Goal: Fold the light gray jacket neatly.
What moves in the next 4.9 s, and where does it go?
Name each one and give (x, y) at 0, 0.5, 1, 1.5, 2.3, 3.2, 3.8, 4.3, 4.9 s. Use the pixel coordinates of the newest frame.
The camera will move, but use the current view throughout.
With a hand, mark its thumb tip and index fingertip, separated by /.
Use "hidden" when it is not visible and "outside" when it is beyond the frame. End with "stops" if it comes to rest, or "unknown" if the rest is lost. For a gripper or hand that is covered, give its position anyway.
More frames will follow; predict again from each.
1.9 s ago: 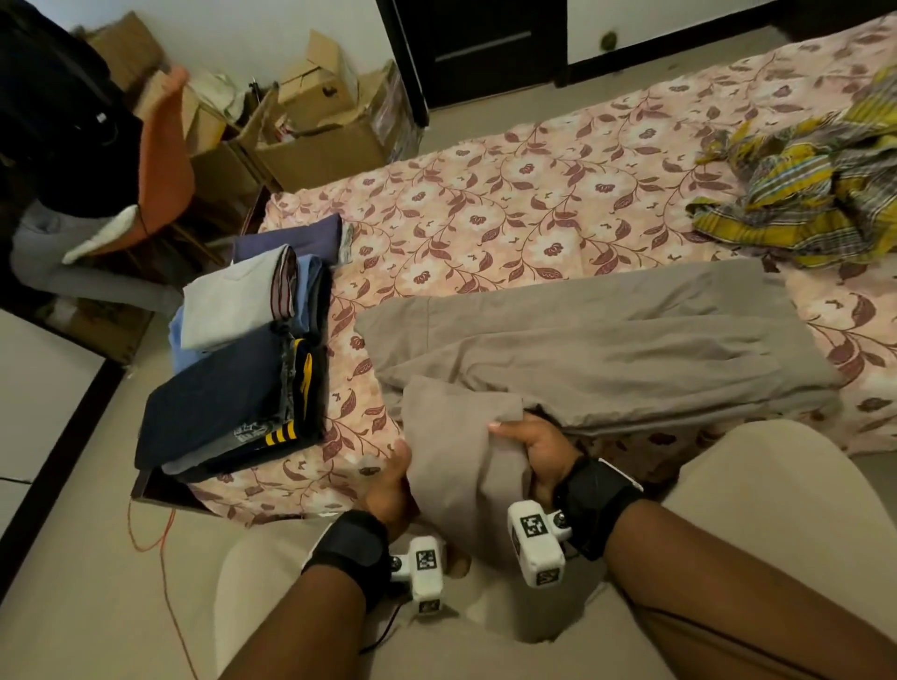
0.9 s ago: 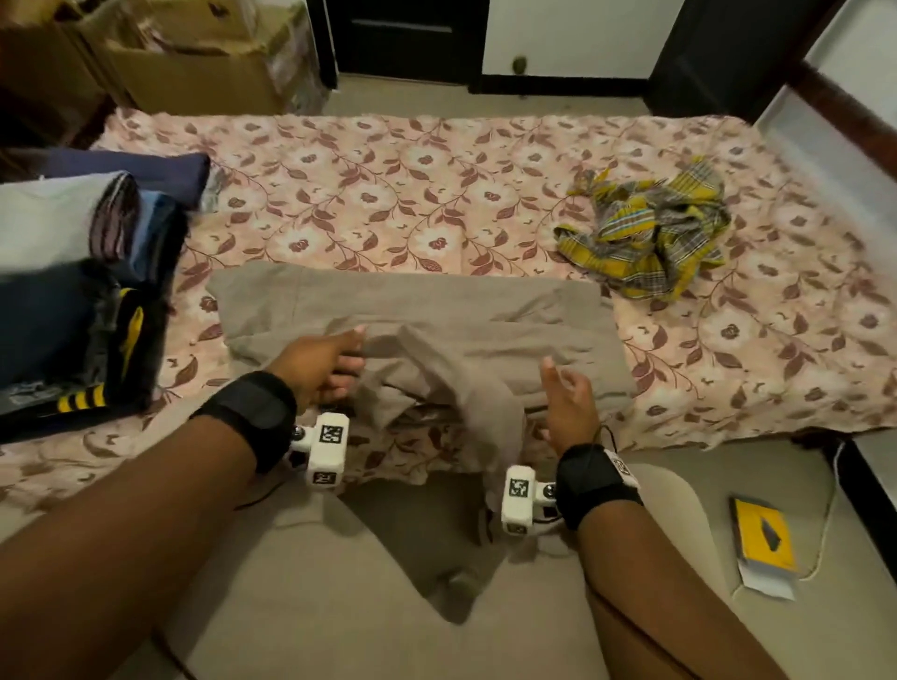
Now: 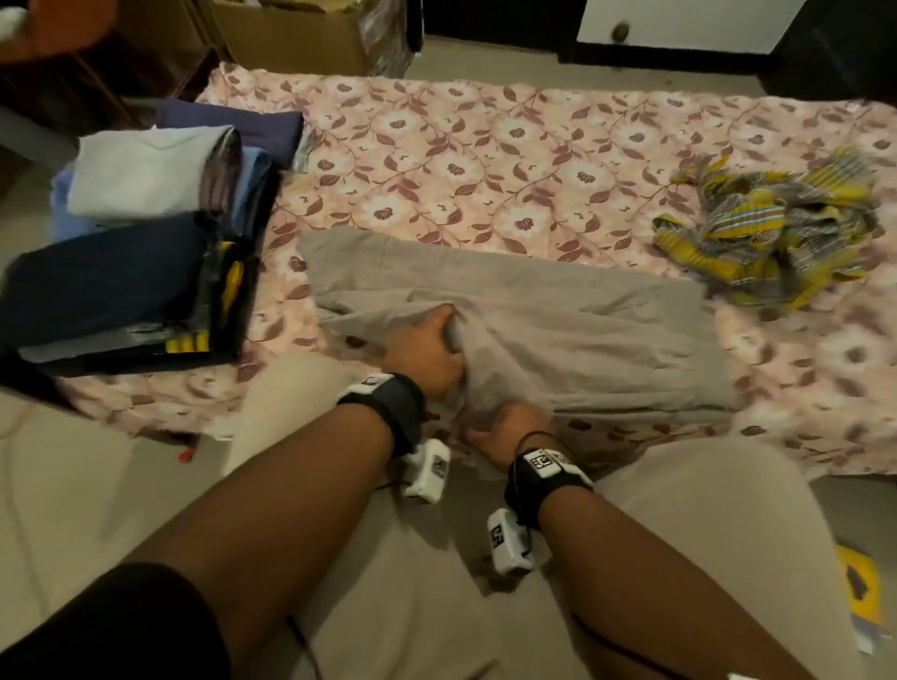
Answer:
light gray jacket: (519, 334) (501, 323) (518, 324) (538, 331) (553, 324) (530, 312) (527, 286) (529, 302) (526, 298)
left hand: (473, 350)/(456, 308) (442, 377)/(449, 311) (464, 356)/(453, 320) (468, 370)/(450, 321) (428, 347)/(426, 336) (428, 286)/(422, 296) (558, 369)/(549, 339) (499, 378)/(478, 301) (542, 362)/(535, 310)
right hand: (458, 430)/(492, 434) (546, 357)/(551, 368) (581, 428)/(619, 374) (742, 342)/(754, 341) (685, 390)/(709, 358) (703, 342)/(715, 345) (670, 293)/(690, 274) (591, 358)/(619, 320) (531, 354)/(542, 310)

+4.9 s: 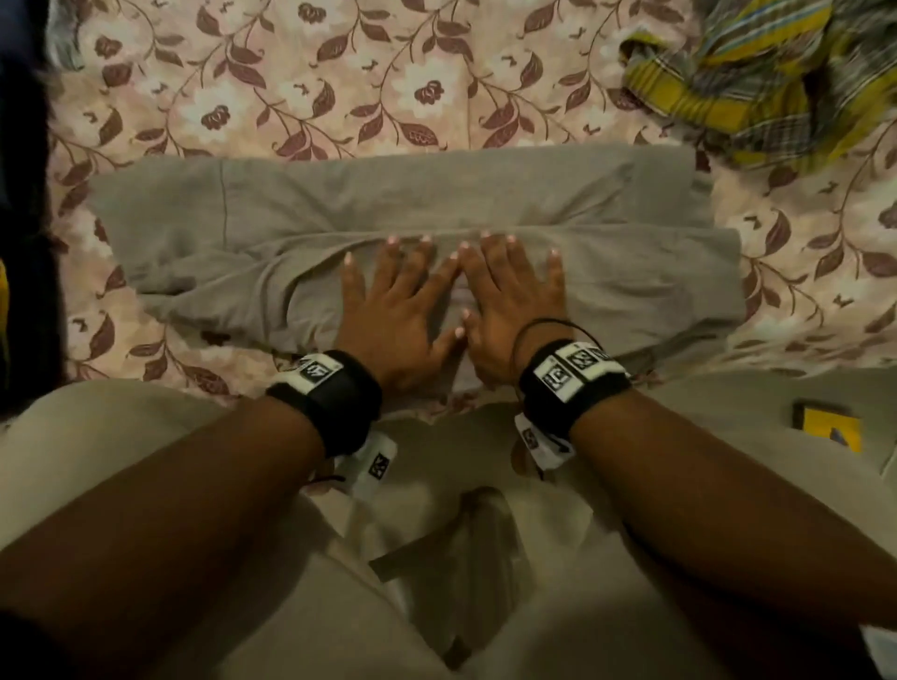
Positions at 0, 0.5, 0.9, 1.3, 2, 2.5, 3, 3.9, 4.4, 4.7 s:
light gray jacket: (421, 245) (421, 245) (421, 245) (421, 245) (337, 291) (330, 273) (432, 228) (471, 224) (520, 264) (685, 291)
left hand: (473, 327)/(454, 246) (470, 383)/(440, 261) (426, 373)/(381, 255) (388, 322)/(331, 239) (212, 280)/(141, 297) (175, 220)/(156, 209) (388, 285)/(399, 269) (407, 288)/(371, 186) (324, 287)/(321, 300) (431, 221)/(410, 223)
right hand: (460, 311)/(467, 241) (469, 320)/(485, 249) (538, 299)/(585, 238) (575, 286)/(630, 235) (440, 298)/(486, 240) (427, 276)/(454, 250) (439, 142)/(444, 174) (353, 253)/(393, 178) (378, 300)/(384, 246) (377, 266)/(410, 244)

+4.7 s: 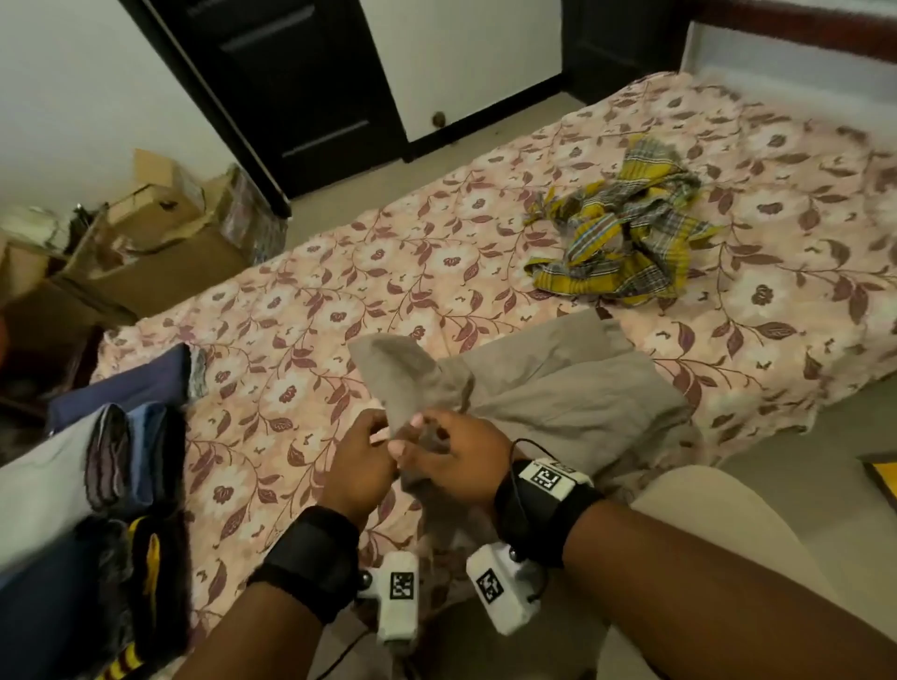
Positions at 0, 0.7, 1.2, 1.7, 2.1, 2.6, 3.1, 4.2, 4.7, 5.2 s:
light gray jacket: (526, 407) (562, 388) (549, 404) (491, 417) (419, 461) (417, 456) (420, 445) (431, 446) stops
left hand: (418, 413)/(409, 418) (580, 434)/(557, 394) (493, 448)/(484, 433) (388, 512)/(404, 518) (318, 525)/(332, 534) (455, 568)/(445, 579) (444, 524)/(419, 523) (475, 495)/(416, 438) (480, 491)/(388, 438) (413, 441)/(368, 427)
right hand: (387, 447)/(411, 430) (631, 385)/(636, 376) (613, 388)/(626, 386) (543, 421)/(562, 416) (437, 540)/(473, 536) (490, 416)/(541, 380) (483, 422)/(484, 417) (470, 467)/(465, 402) (454, 451)/(465, 385) (430, 421)/(459, 364)

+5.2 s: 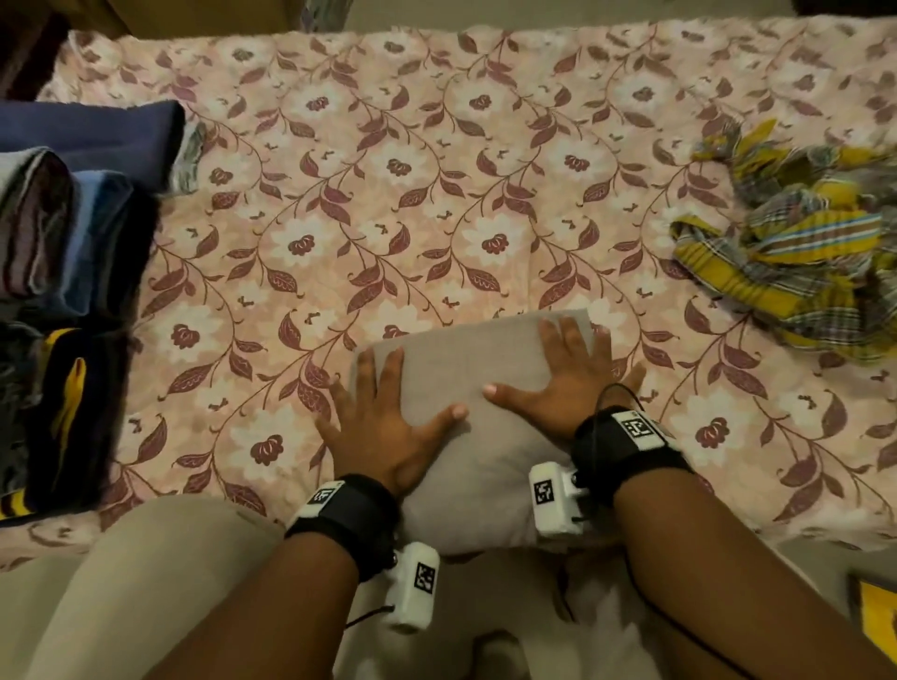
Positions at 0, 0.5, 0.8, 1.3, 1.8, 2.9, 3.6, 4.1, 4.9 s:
light gray jacket: (474, 428) (474, 428) (484, 444) (483, 453) (486, 455) (491, 435) (461, 424) (312, 182) (40, 99)
left hand: (460, 406)/(399, 348) (494, 501)/(475, 418) (418, 485)/(342, 449) (403, 517)/(414, 544) (396, 514)/(385, 530) (404, 410)/(411, 419) (423, 534)/(413, 475) (154, 142)/(183, 149) outside/(6, 77)
right hand: (489, 385)/(544, 319) (481, 475)/(507, 390) (589, 447)/(651, 391) (639, 497)/(644, 533) (646, 485)/(650, 511) (580, 425)/(582, 424) (568, 443)/(581, 382) (370, 191)/(400, 190) (57, 140)/(83, 96)

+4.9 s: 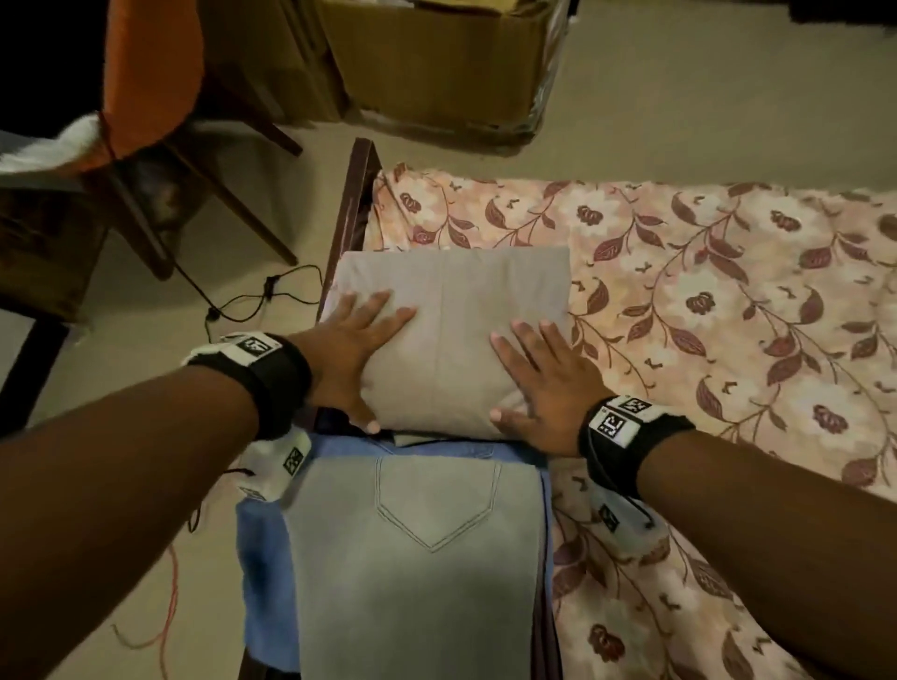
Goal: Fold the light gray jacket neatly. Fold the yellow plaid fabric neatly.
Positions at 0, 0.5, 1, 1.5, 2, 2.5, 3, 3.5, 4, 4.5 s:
left hand: (377, 429)/(406, 302) (390, 434)/(407, 318) (769, 657)/(745, 564) outside outside outside unknown
right hand: (495, 413)/(496, 334) (479, 412)/(484, 344) (737, 645)/(726, 593) outside outside outside outside unknown

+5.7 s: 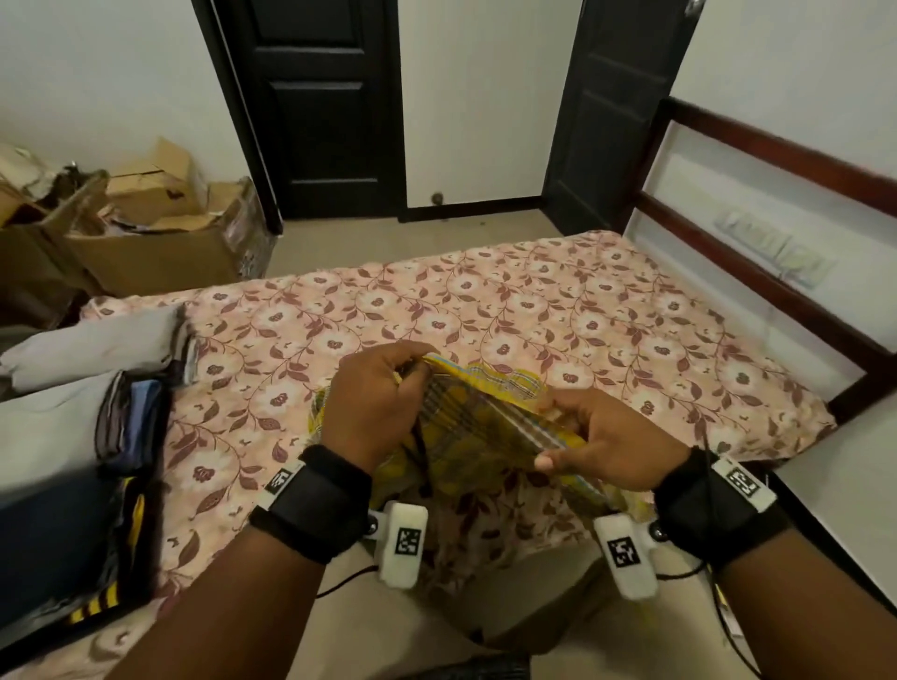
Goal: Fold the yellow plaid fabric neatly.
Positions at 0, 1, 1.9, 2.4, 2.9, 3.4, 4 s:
yellow plaid fabric: (469, 428) (418, 408) (437, 393) (450, 398) (489, 413) (466, 412) (458, 409)
left hand: (423, 359)/(439, 352) (408, 483)/(395, 474) (250, 412)/(257, 431) (338, 496)/(336, 514) (453, 462)/(457, 455) (468, 500)/(461, 433) (463, 489)/(414, 408)
right hand: (529, 455)/(533, 430) (506, 401)/(514, 419) (595, 342)/(593, 357) (561, 395)/(575, 373) (546, 449)/(534, 430) (485, 489)/(475, 465) (468, 508)/(459, 421)

